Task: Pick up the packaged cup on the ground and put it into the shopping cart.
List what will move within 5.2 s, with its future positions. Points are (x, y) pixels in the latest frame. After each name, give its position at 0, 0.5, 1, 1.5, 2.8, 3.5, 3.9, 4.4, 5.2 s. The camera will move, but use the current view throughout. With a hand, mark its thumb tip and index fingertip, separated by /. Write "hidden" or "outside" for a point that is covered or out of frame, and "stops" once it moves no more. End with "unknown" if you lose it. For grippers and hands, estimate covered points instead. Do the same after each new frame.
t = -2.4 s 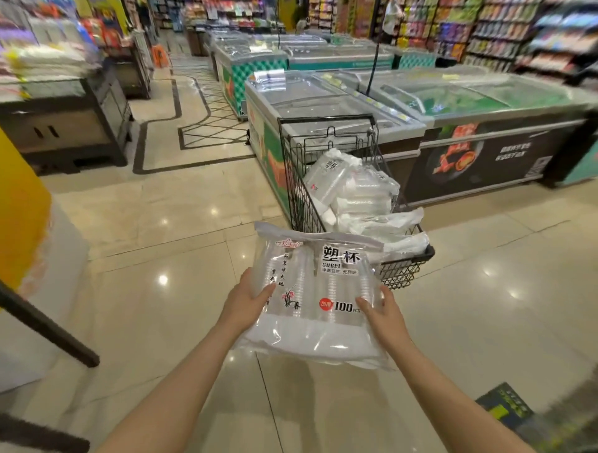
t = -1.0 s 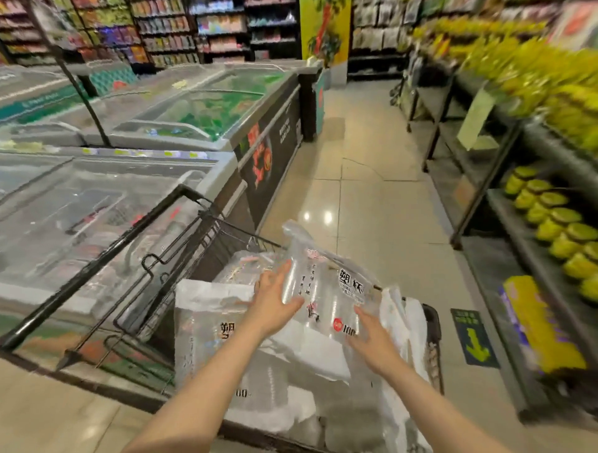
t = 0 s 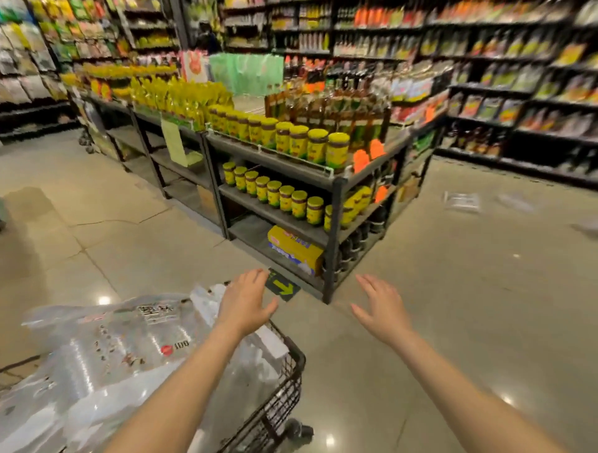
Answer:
left hand: (279, 297)/(268, 273) (499, 310)/(482, 280) outside outside outside outside outside outside outside
right hand: (350, 302)/(357, 276) outside outside outside outside outside outside outside outside

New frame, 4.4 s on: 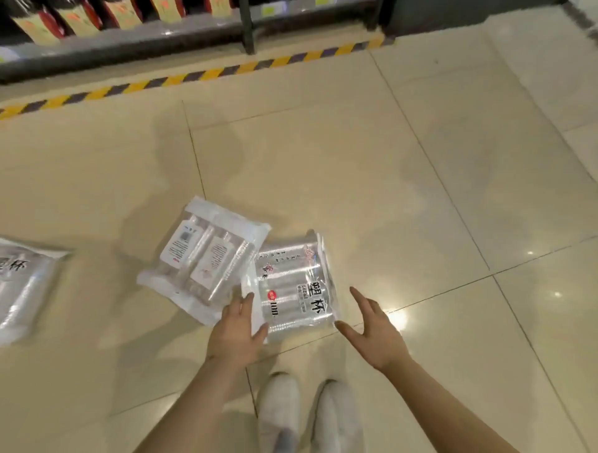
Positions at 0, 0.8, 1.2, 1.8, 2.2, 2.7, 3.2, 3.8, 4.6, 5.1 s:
clear pack of plastic cups: (292, 285) (329, 293) (223, 239) hidden hidden hidden hidden hidden hidden hidden
left hand: (266, 319)/(248, 288) (314, 323)/(271, 269) (148, 438)/outside unknown
right hand: (339, 319)/(354, 284) (367, 320)/(390, 274) (383, 305)/(411, 110) unknown

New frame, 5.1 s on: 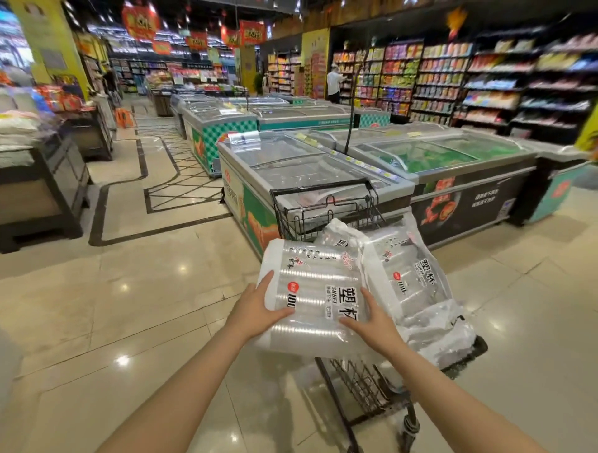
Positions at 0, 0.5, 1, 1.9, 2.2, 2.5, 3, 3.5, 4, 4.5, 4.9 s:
clear pack of plastic cups: (314, 298) (310, 220) (340, 193) (343, 193) (346, 196) (346, 196) hidden hidden hidden hidden hidden
left hand: (295, 307)/(271, 268) (297, 227)/(285, 204) (331, 201)/(328, 186) (360, 206)/(373, 201) (389, 226)/(409, 222) (396, 291)/(433, 291) outside unknown
right hand: (337, 317)/(362, 284) (326, 239)/(349, 222) (353, 211)/(376, 204) (372, 221)/(389, 219) (390, 250)/(417, 250) (383, 335)/(423, 349) unknown

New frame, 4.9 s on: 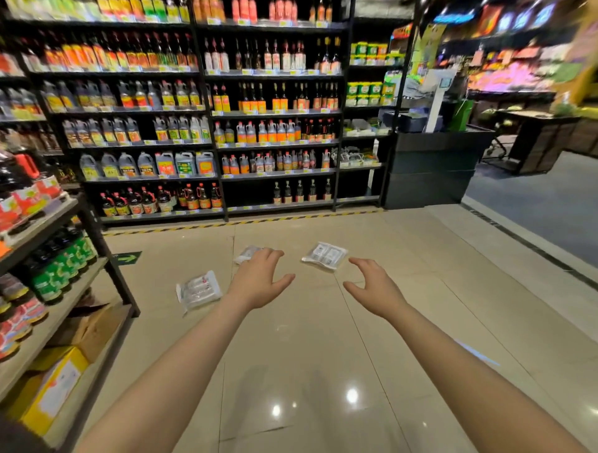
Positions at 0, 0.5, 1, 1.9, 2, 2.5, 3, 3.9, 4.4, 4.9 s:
clear twin pack of plastic cups with white labels: (325, 255) (325, 255) (325, 255) (325, 255) (325, 255) (325, 255) (326, 254) (326, 179) (310, 169) (284, 186)
left hand: (292, 273)/(281, 251) (300, 220)/(293, 210) (318, 185)/(313, 179) (320, 180)/(317, 184) (322, 185)/(319, 189) (321, 228)/(317, 229) (320, 251)/(316, 243) (319, 173)/(312, 167) (305, 163)/(289, 160) (282, 183)/(262, 180)
right hand: (346, 282)/(351, 258) (342, 230)/(347, 217) (351, 191)/(356, 183) (344, 192)/(353, 187) (344, 196)/(354, 190) (337, 236)/(345, 233) (332, 255)/(341, 250) (335, 178)/(343, 173) (317, 165)/(314, 159) (292, 175)/(276, 171)

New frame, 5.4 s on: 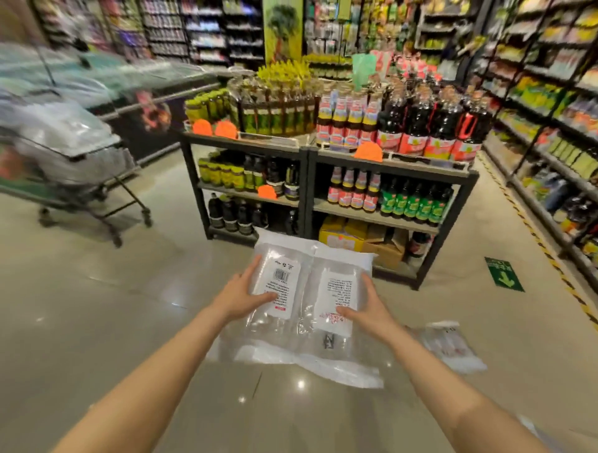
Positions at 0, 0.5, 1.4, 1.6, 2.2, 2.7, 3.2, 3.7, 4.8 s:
clear twin pack of plastic cups with white labels: (305, 304) (179, 244) (43, 188) (18, 179) (0, 143) outside outside outside (21, 91)
left hand: (279, 293)/(259, 251) (153, 241)/(121, 215) (13, 185)/outside outside outside outside outside outside (23, 79)/(32, 78)
right hand: (334, 310)/(362, 270) (205, 232)/(218, 201) (62, 178)/(75, 157) (38, 171)/(52, 151) (22, 138)/(30, 131) (6, 123)/(15, 116) outside/(18, 97) (11, 85)/(37, 84) (28, 82)/(40, 75)

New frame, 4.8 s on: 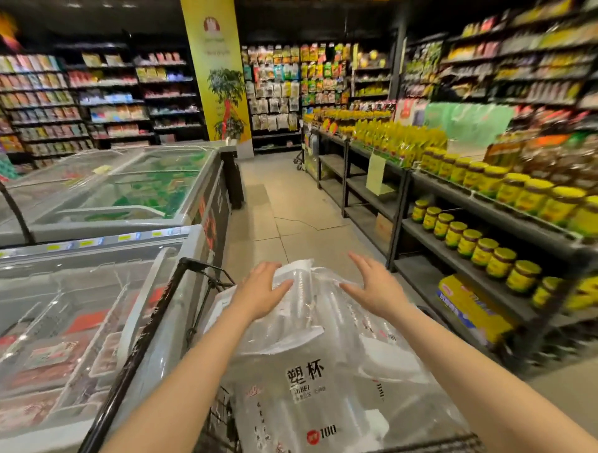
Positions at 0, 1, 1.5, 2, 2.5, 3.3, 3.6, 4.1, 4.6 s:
left hand: (291, 278)/(280, 262) outside outside outside outside outside outside outside outside
right hand: (339, 280)/(350, 249) outside unknown

